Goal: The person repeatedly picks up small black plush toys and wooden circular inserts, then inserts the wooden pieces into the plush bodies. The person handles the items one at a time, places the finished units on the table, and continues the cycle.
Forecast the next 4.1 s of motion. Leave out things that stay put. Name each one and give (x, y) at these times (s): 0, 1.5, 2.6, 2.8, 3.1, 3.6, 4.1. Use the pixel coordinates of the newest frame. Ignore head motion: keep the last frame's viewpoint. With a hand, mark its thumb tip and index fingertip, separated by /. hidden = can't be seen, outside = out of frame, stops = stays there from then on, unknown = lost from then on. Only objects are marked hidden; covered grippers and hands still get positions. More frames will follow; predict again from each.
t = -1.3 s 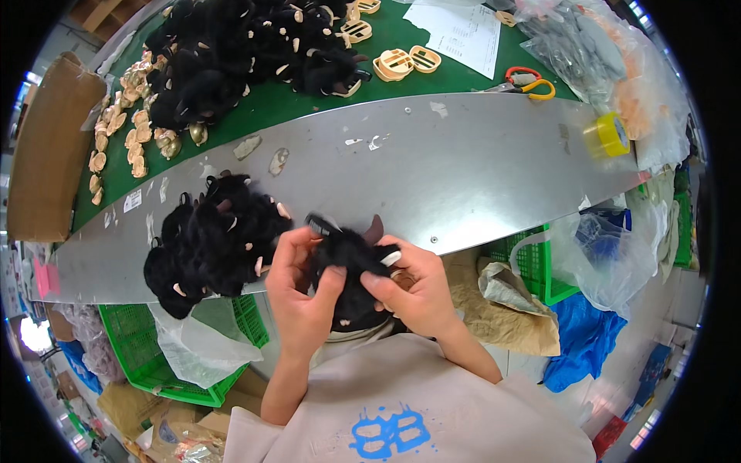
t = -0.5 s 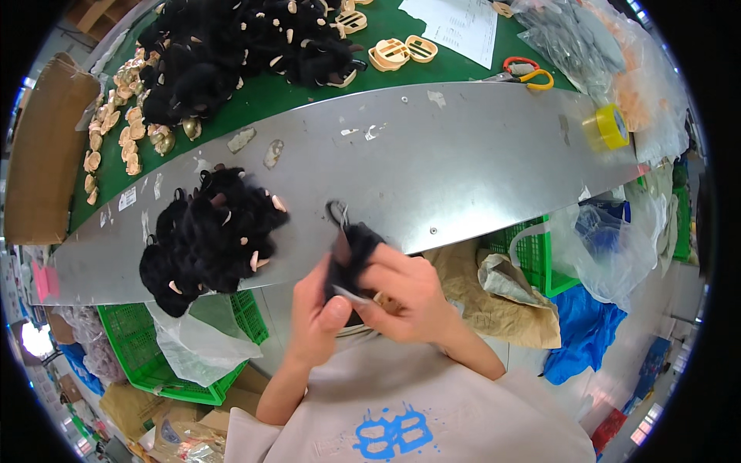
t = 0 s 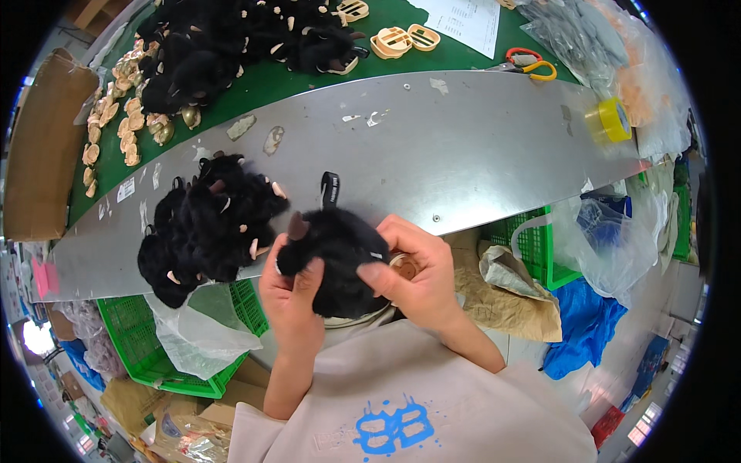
black plush toy with brown horns: (339, 262) (373, 252) (329, 258) (327, 263) (327, 290) stops
gold domed insert: (404, 267) hidden (408, 278) (403, 285) (396, 297) (404, 293) (402, 290)
left hand: (316, 258)/(309, 229) (347, 287)/(356, 234) (339, 292)/(313, 240) (344, 283)/(321, 235) (320, 278)/(329, 255) (347, 307)/(337, 276) (325, 288)/(319, 260)
right hand: (360, 269)/(371, 265) (360, 270)/(370, 269) (384, 286)/(381, 252) (379, 289)/(379, 253) (366, 303)/(369, 272) (375, 294)/(377, 267) (380, 293)/(375, 262)

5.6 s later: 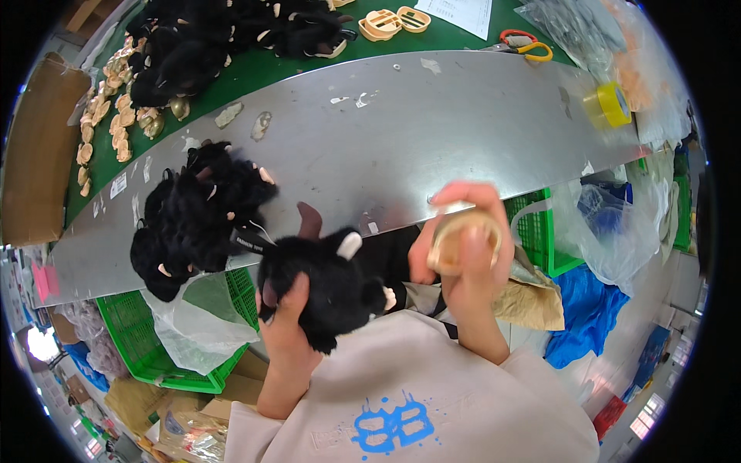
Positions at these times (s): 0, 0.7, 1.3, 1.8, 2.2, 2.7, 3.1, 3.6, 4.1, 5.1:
black plush toy with brown horns: (322, 287) (326, 289) (315, 268) (338, 283) (345, 285) (337, 265) (324, 266) (331, 257) (336, 228) (371, 257)
gold domed insert: (463, 242) (386, 288) (352, 277) (389, 269) (385, 244) (384, 254) (366, 264) (374, 250) (378, 232) (394, 273)
left hand: (302, 279)/(306, 244) (319, 280)/(310, 258) (310, 274)/(300, 260) (314, 276)/(333, 256) (329, 303)/(348, 239) (352, 287)/(346, 262) (329, 271)/(326, 244) (338, 263)/(319, 250) (352, 241)/(336, 220) (369, 271)/(359, 240)
right hand: (474, 229)/(435, 204) (355, 292)/(365, 263) (325, 318)/(334, 235) (345, 296)/(368, 243) (346, 269)/(363, 225) (379, 252)/(365, 226) (349, 281)/(362, 222) (346, 257)/(366, 213) (364, 227)/(371, 186) (425, 285)/(373, 241)

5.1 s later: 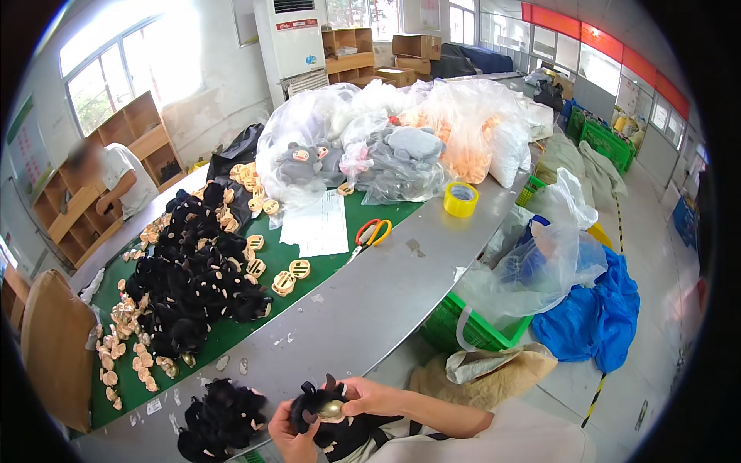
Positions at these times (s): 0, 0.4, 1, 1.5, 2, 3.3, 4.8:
black plush toy with brown horns: (317, 407) (314, 412) (309, 419) (314, 406) (304, 389) (303, 385) (276, 400)
gold domed insert: (332, 411) (328, 419) (313, 431) hidden hidden hidden hidden
left hand: (321, 415)/(309, 403) (317, 421)/(305, 404) (305, 421)/(301, 413) (316, 408)/(307, 396) (315, 398)/(298, 393) (295, 393)/(296, 382) (277, 409)/(268, 405)
right hand: (341, 408)/(321, 402) (337, 416)/(311, 400) (318, 438)/(318, 418) (312, 413)/(324, 401) (307, 395)/(307, 389) (320, 389)/(299, 370) (295, 284)/(281, 269)

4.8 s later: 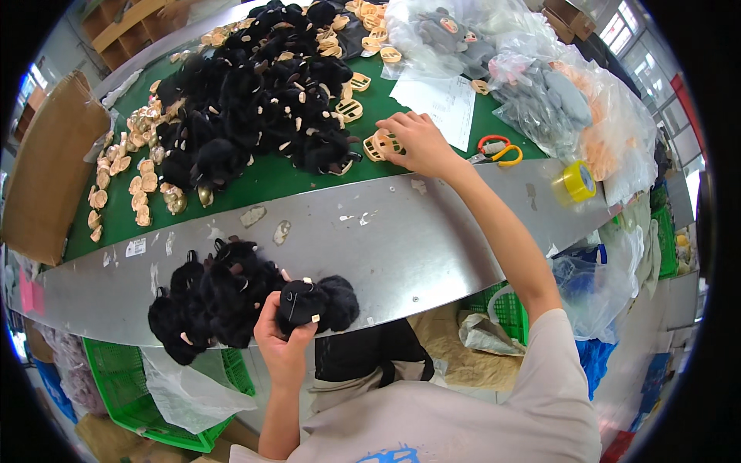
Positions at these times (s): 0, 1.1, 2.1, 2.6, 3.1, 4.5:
black plush toy with brown horns: (315, 304) (320, 343) (354, 330) (349, 335) (367, 305) (379, 284)
beige slotted round insert: (383, 144) (336, 348) (361, 314) hidden hidden (382, 275)
left hand: (312, 318)/(301, 306) (349, 336)/(305, 324) (347, 326)/(333, 336) (338, 318)/(336, 325) (371, 302)/(365, 310) (374, 291)/(365, 303)
right hand: (391, 153)/(383, 127) (315, 304)/(333, 318) (357, 304)/(351, 287) (347, 299)/(339, 293) (374, 281)/(368, 283) (386, 237)/(379, 251)

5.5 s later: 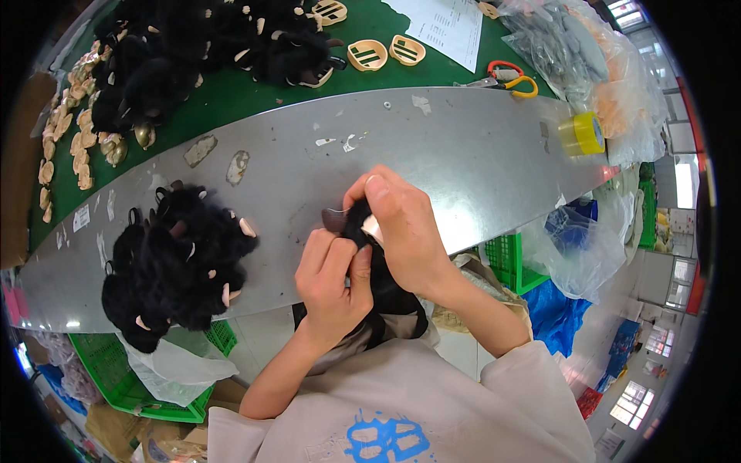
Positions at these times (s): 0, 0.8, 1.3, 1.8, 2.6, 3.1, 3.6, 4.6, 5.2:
black plush toy with brown horns: (365, 237) (357, 236) (355, 245) (359, 256) (352, 229) (367, 293) (368, 325) (354, 287) (350, 290)
beige slotted round insert: (373, 228) (361, 220) (368, 241) hidden hidden (368, 264) (374, 281) (386, 278) (362, 295)
left hand: (365, 244)/(355, 257) (352, 245)/(343, 259) (358, 247)/(342, 260) (363, 266)/(355, 271) (359, 262)/(346, 272) (329, 287)/(311, 310) (346, 315)/(332, 325) (362, 306)/(359, 306) (329, 277)/(332, 271)
right hand: (369, 187)/(362, 214) (362, 169)/(367, 191) (373, 197)/(370, 209) (384, 217)/(377, 228) (383, 149)/(384, 184) (462, 241)/(422, 231) (376, 296)/(355, 276) (377, 293)/(378, 254) (352, 308)/(381, 274)

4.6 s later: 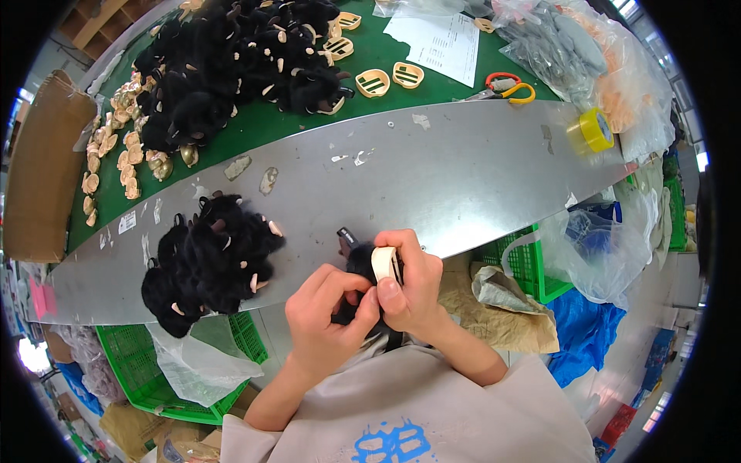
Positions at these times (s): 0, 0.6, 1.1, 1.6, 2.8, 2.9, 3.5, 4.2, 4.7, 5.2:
black plush toy with brown horns: (361, 278) (360, 283) (370, 274) (348, 277) (207, 273) (207, 273) (223, 281) stops
beige slotted round insert: (387, 266) (369, 285) (393, 270) hidden hidden hidden hidden hidden hidden hidden
gold domed insert: (189, 154) (189, 154) (189, 154) (189, 154) (198, 174) (198, 173) (345, 82) (362, 256) (380, 256) (412, 247)
black plush toy with brown horns: (315, 90) (315, 90) (315, 90) (315, 90) (315, 90) (315, 90) (309, 92) (315, 258) (328, 284) (317, 292)
left hand: (368, 294)/(364, 292) (342, 270)/(344, 266) (373, 277)/(358, 282) (352, 287)/(339, 295) (227, 289)/(206, 266) (227, 289)/(207, 265) (265, 312)/(240, 280) (319, 258)/(302, 230) (341, 288)/(314, 259) (301, 292)/(287, 260)
right hand: (376, 276)/(381, 249) (358, 294)/(385, 266) (389, 250)/(391, 241) (357, 217)/(360, 217) (197, 173)/(197, 156) (200, 171)/(197, 154) (333, 92)/(334, 78) (339, 257)/(344, 239) (357, 273)/(354, 258) (396, 259)/(390, 229)

